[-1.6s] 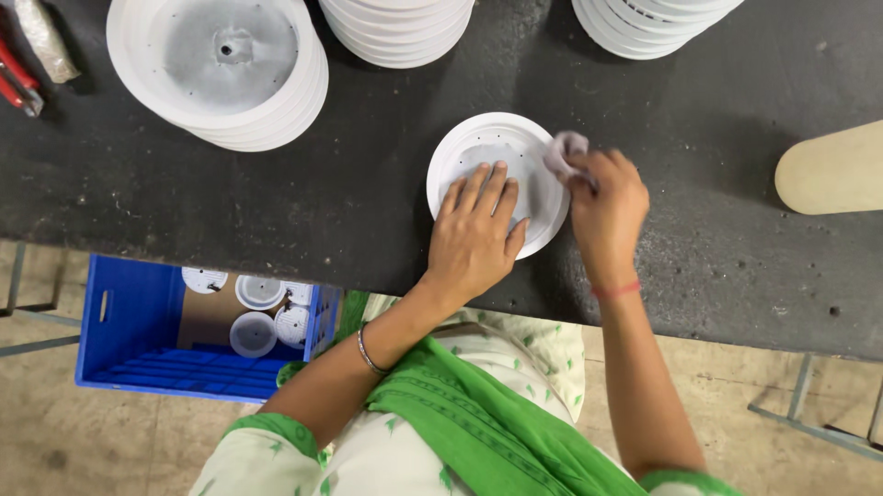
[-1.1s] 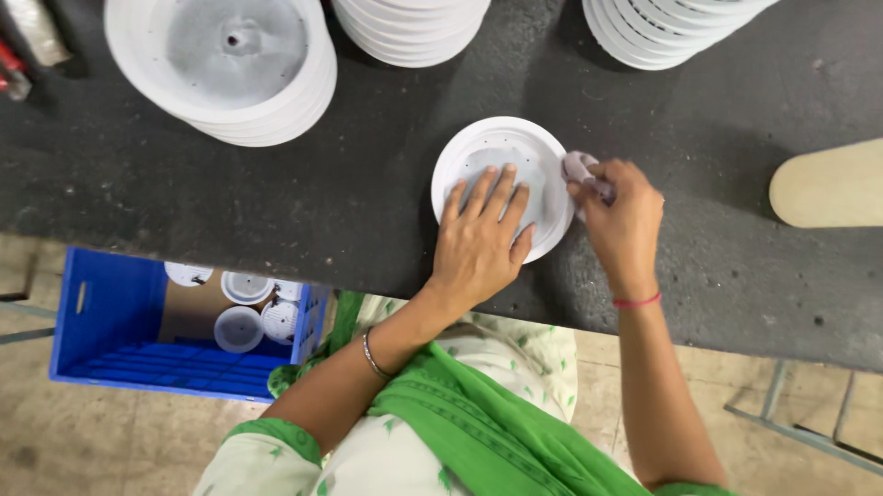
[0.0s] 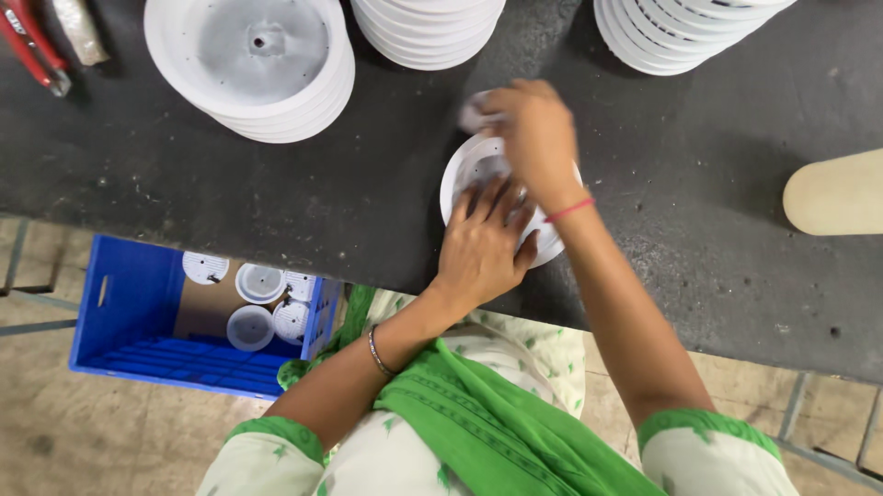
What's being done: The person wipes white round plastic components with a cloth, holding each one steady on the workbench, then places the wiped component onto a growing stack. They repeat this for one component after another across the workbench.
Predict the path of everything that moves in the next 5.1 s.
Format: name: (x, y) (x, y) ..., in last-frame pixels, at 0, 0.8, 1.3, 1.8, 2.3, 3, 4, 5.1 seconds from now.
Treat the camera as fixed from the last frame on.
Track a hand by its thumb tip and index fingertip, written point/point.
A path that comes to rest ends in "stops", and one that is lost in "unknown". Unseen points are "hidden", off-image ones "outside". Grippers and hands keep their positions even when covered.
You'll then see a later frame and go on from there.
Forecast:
small pale pink cloth: (477, 113) (441, 150) (440, 159) (451, 219) (479, 263) (513, 253) (557, 282) (711, 239)
white round plastic component: (510, 197) (520, 195) (518, 197) (529, 189) (528, 189) (515, 194) (527, 197) (554, 184)
left hand: (532, 237)/(529, 200) (536, 243)/(532, 202) (510, 248)/(510, 236) (555, 144)/(537, 151) (558, 155)/(516, 173) (540, 178)/(525, 153) (482, 158)/(480, 123) (515, 194)/(530, 166)
right hand: (498, 128)/(493, 108) (488, 165)/(460, 147) (478, 175)/(446, 165) (483, 216)/(461, 206) (526, 279)/(490, 263) (539, 288)/(517, 257) (577, 299)/(570, 279) (698, 247)/(710, 231)

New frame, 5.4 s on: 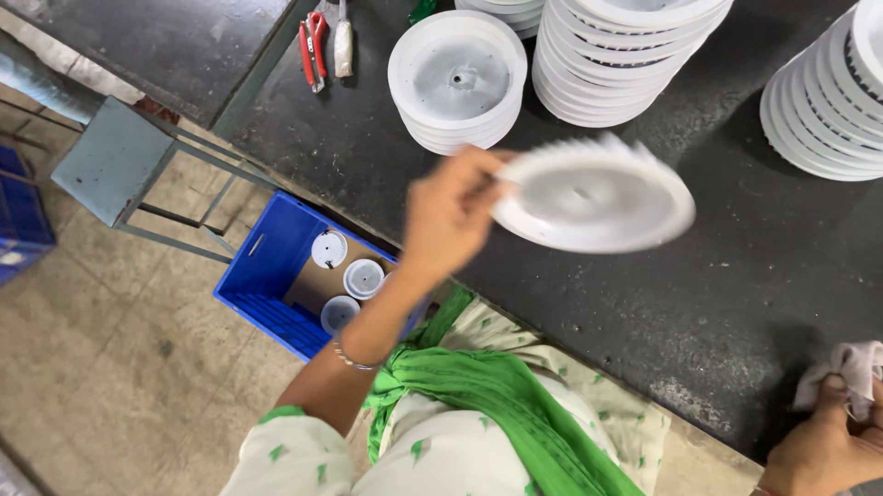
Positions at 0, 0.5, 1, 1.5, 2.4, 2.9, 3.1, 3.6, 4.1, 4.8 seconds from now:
small pale pink cloth: (844, 375) (839, 375) (840, 371) (809, 369) (800, 366) (689, 317) (626, 306) (664, 294) (613, 169) (600, 178)
white round plastic component: (590, 197) (453, 55) (455, 63) (434, 61) stops
white round plastic component: (871, 44) (871, 44) (871, 44) (871, 44) (697, 202) (621, 247) (622, 249) stops
left hand: (503, 183)/(499, 170) (390, 59)/(385, 59) (382, 65)/(369, 56) (722, 134)/(743, 57) (629, 252)/(628, 230) (586, 312)/(579, 279) (590, 313)/(581, 285) (592, 307)/(579, 288) (585, 306)/(580, 291) (583, 304)/(576, 291)
right hand: (828, 379)/(850, 367) (823, 380)/(843, 373) (820, 377)/(839, 373) (799, 375)/(819, 371) (792, 373)/(812, 368) (674, 351)/(691, 331) (637, 338)/(638, 313) (673, 323)/(673, 300) (639, 202)/(631, 178) (617, 224)/(598, 192)

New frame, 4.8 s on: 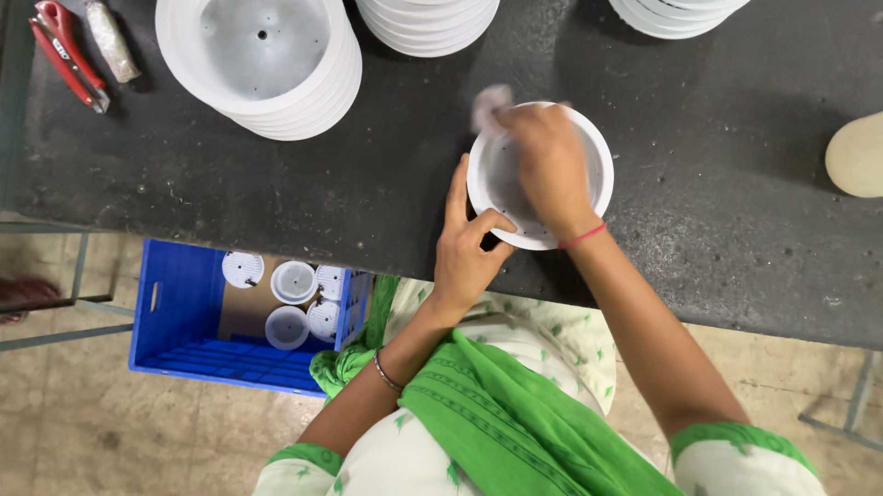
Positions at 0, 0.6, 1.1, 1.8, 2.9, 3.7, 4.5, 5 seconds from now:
small pale pink cloth: (491, 109) (468, 196) (493, 234) (484, 240) (614, 179) (551, 289) (749, 213) (752, 214)
white round plastic component: (539, 175) (548, 184) (564, 192) (562, 192) (566, 188) (564, 187) (571, 189) (410, 86)
left hand: (517, 238)/(507, 229) (526, 240)/(450, 161) (511, 246)/(498, 160) (505, 165)/(506, 145) (572, 235)/(581, 203) (561, 229)/(577, 198) (504, 185)/(494, 177) (321, 121)/(310, 109)
right hand: (522, 150)/(494, 125) (507, 209)/(475, 194) (537, 247)/(501, 236) (528, 251)/(498, 241) (648, 200)/(623, 178) (587, 314)/(568, 290) (742, 229)/(756, 216) (752, 214)/(759, 202)

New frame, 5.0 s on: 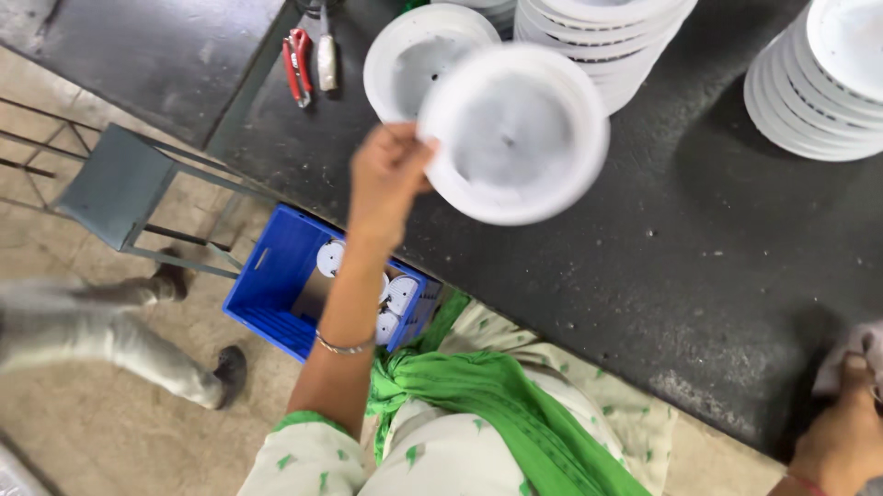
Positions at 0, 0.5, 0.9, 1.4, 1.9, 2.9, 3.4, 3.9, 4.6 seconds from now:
small pale pink cloth: (853, 358) (865, 356) (863, 350) (839, 351) (829, 345) (771, 348) (680, 278) (670, 296) (677, 186)
white round plastic component: (512, 134) (424, 54) (412, 59) stops
white round plastic component: (853, 39) (853, 39) (853, 39) (853, 39) (867, 35) (623, 254) (616, 256) (618, 256) (626, 254)
left hand: (434, 146)/(429, 136) (367, 66)/(361, 62) (366, 68)/(350, 55) (771, 122)/(799, 32) (827, 95)/(809, 60) (602, 301)/(601, 269) (636, 272)/(648, 247) (639, 268)/(649, 247) (643, 272)/(652, 246)
right hand: (853, 358)/(865, 348) (849, 356)/(881, 345) (850, 355)/(871, 349) (826, 356)/(850, 349) (817, 347)/(840, 343) (787, 358)/(805, 332) (694, 310)/(684, 279) (690, 327)/(678, 297) (675, 202)/(670, 183)

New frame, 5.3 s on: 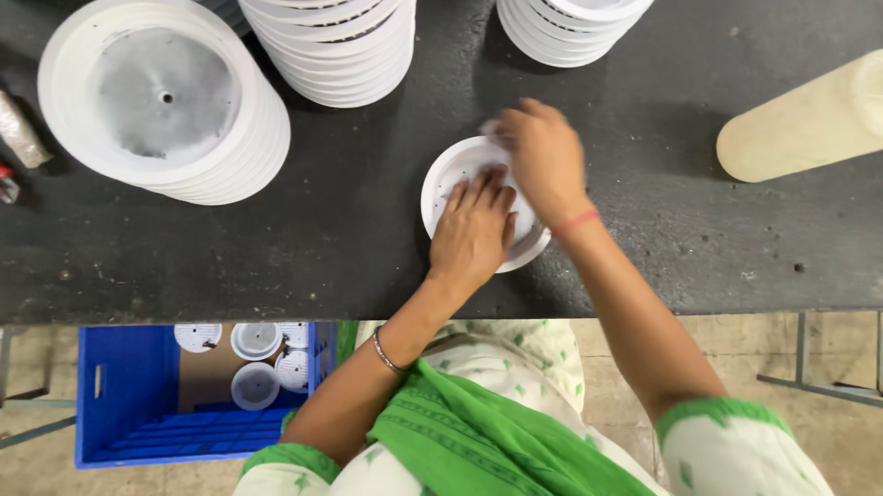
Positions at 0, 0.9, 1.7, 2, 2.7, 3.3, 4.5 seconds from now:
small pale pink cloth: (497, 131) (487, 136) (444, 184) (435, 216) (582, 251) (527, 246) (628, 198)
white round plastic component: (487, 204) (494, 205) (515, 188) (515, 188) (503, 195) (494, 198) (484, 201)
left hand: (513, 218)/(508, 193) (509, 210)/(504, 182) (483, 112)/(480, 132) (499, 134)/(500, 126) (468, 148)/(464, 141) (502, 199)/(498, 164) (406, 193)/(392, 163)
right hand: (505, 142)/(495, 134) (502, 158)/(492, 137) (472, 176)/(441, 175) (471, 210)/(435, 212) (610, 261)/(573, 257) (554, 262)/(530, 247) (633, 231)/(635, 202)

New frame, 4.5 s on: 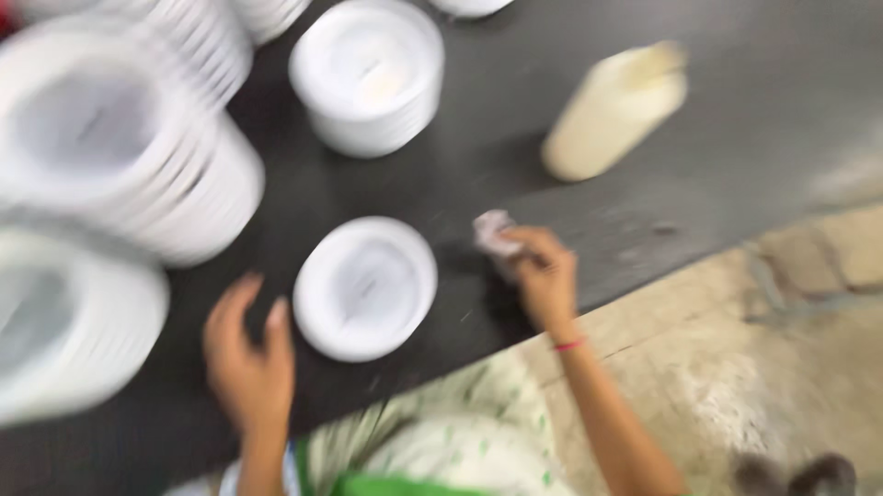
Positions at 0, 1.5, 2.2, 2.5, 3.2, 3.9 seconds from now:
white round plastic component: (364, 288) (343, 294) outside outside outside outside
left hand: (283, 311)/(259, 290) (333, 366)/(344, 360) (7, 428)/(21, 414) outside (58, 374)/(45, 334) (377, 117)/(341, 87)
right hand: (515, 261)/(501, 238) (522, 250)/(511, 229) (509, 236)/(509, 222) (511, 237)/(511, 223) (512, 234)/(509, 221) (506, 242)/(500, 222)

